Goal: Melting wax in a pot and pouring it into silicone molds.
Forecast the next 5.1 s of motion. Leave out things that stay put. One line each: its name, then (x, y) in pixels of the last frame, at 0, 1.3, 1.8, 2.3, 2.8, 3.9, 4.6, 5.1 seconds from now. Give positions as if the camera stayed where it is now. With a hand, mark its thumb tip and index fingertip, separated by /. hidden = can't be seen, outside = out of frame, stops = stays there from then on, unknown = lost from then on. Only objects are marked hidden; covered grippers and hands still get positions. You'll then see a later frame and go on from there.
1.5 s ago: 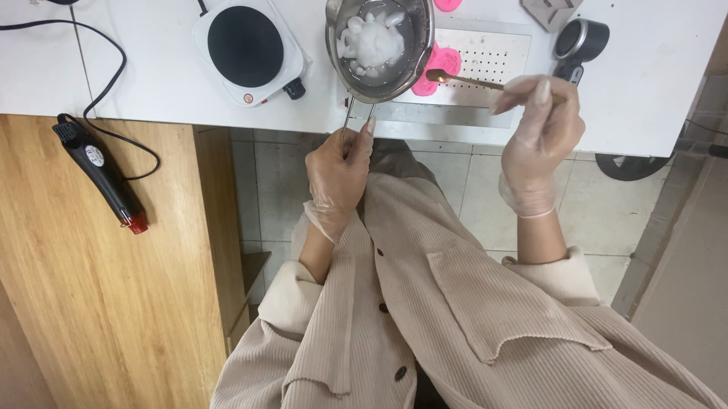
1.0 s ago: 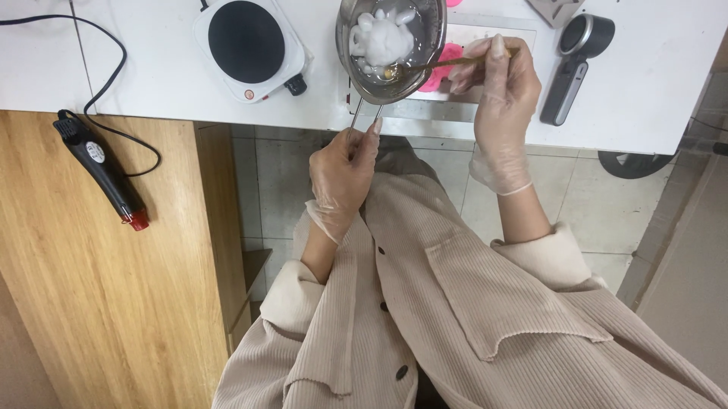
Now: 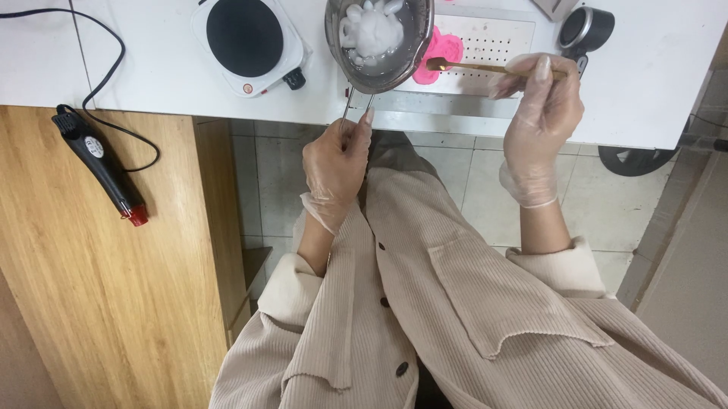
steel melting pot: (379, 34) (390, 37) (381, 39) (385, 39) (392, 41) (374, 39) (381, 38) (370, 39)
long gold spoon: (494, 69) (493, 55) (497, 72) (495, 66) (456, 55) (487, 73) (452, 53) (497, 55)
right hand: (543, 65)/(520, 75) (549, 39)/(520, 55) (545, 69)/(526, 76) (553, 63)/(528, 65) (508, 38)/(483, 49) (531, 79)/(517, 79) (506, 33)/(480, 45) (554, 43)/(529, 52)

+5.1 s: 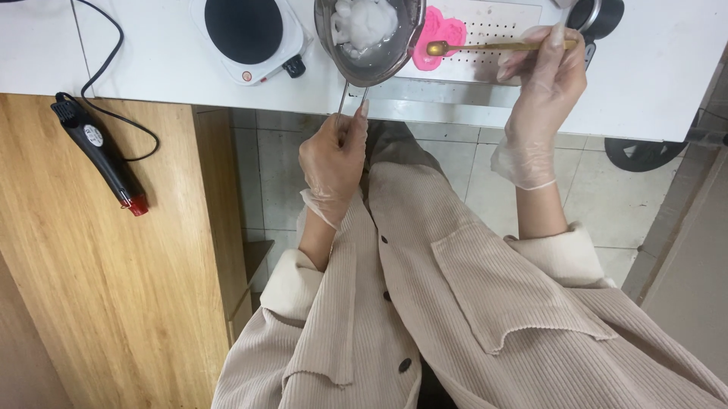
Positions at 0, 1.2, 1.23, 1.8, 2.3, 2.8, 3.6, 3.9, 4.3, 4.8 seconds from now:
long gold spoon: (500, 47) (485, 57) (485, 57) (488, 56) (488, 52) (491, 53) (509, 37) (493, 49) (492, 51) (484, 51)
right hand: (559, 33)/(533, 43) (526, 55)/(510, 62) (526, 55)/(509, 62) (524, 49)/(512, 52) (523, 42)/(509, 49) (529, 42)/(516, 48) (558, 29)/(535, 39) (526, 42)/(513, 52) (524, 45)/(515, 50) (516, 48)/(508, 54)

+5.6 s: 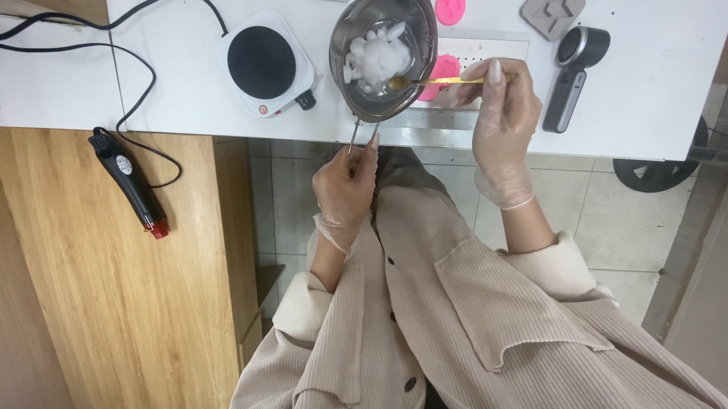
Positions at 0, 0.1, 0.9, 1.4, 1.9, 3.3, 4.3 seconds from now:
steel melting pot: (382, 57) (384, 56) (386, 50) (387, 54) (397, 56) stops
long gold spoon: (450, 81) (452, 79) (500, 76) (494, 100) (463, 86) (484, 99) (499, 77)
right hand: (494, 68)/(478, 74) (497, 65)/(478, 75) (556, 64)/(527, 75) (539, 109)/(525, 110) (507, 78)/(488, 85) (523, 109)/(512, 107) (556, 67)/(531, 74)

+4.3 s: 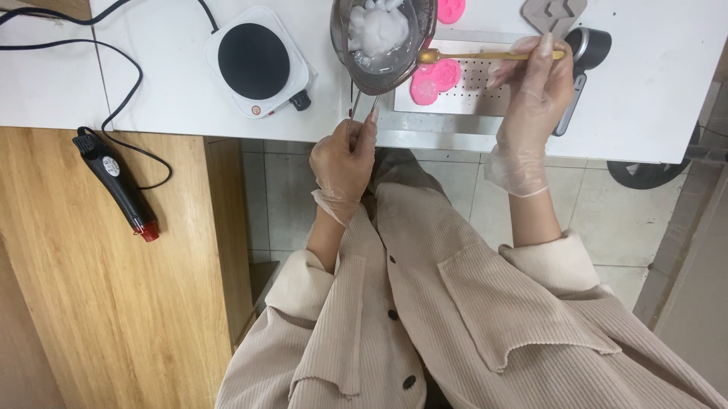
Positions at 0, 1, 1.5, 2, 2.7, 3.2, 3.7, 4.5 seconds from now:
steel melting pot: (383, 34) (386, 34) (385, 35) (380, 34) (381, 36) (387, 37) (369, 36) (369, 37)
long gold spoon: (491, 56) (465, 61) (462, 51) (499, 60) (465, 65) (457, 56) (495, 58) (467, 69)
right hand: (549, 44)/(524, 52) (510, 58)/(493, 60) (516, 33)/(490, 45) (554, 52)/(529, 65) (511, 71)/(496, 71) (511, 39)/(485, 51) (546, 53)/(525, 58) (500, 70)/(492, 73)

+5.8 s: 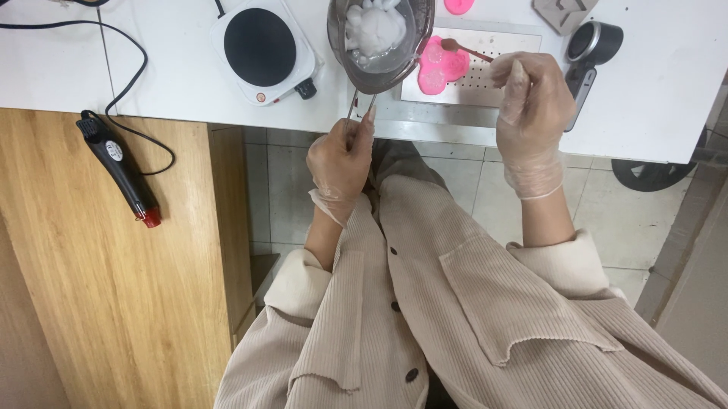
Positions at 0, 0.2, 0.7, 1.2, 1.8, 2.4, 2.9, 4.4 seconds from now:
steel melting pot: (380, 34) (379, 34) (379, 35) (379, 34) (378, 35) (377, 36) (378, 36) (406, 34)
long gold spoon: (485, 58) (481, 61) (476, 57) (475, 55) (474, 54) (461, 53) (463, 54) (476, 54)
left hand: (370, 118)/(358, 139) (370, 118)/(359, 137) (369, 120)/(360, 137) (369, 119)/(358, 139) (367, 119)/(358, 136) (369, 118)/(358, 138) (369, 118)/(359, 137) (385, 125)/(373, 144)
right hand: (514, 66)/(510, 68) (504, 64)/(503, 68) (501, 61)/(499, 67) (497, 59)/(496, 63) (500, 51)/(492, 57) (483, 50)/(479, 55) (488, 46)/(483, 53) (529, 39)/(508, 47)

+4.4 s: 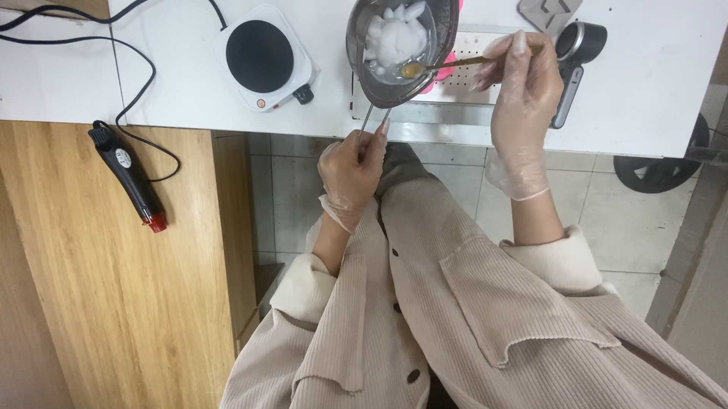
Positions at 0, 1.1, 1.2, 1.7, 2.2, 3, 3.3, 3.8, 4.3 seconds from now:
steel melting pot: (402, 44) (388, 41) (386, 39) (387, 40) (406, 43) (393, 44) (389, 41) (399, 40) (411, 45)
long gold spoon: (469, 61) (507, 56) (508, 57) (494, 83) (477, 64) (501, 65) (497, 70) (497, 66) (503, 51)
left hand: (383, 130)/(372, 149) (376, 123)/(366, 139) (376, 119)/(364, 137) (374, 118)/(365, 136) (386, 124)/(374, 141) (377, 120)/(366, 136) (374, 116)/(364, 133) (378, 120)/(369, 132) (388, 120)/(374, 139)
right hand: (519, 45)/(500, 54) (564, 42)/(536, 58) (563, 48)/(535, 61) (527, 91)/(520, 93) (529, 59)/(510, 64) (554, 55)/(530, 64) (541, 72)/(521, 77) (553, 64)/(528, 73) (558, 49)/(531, 52)

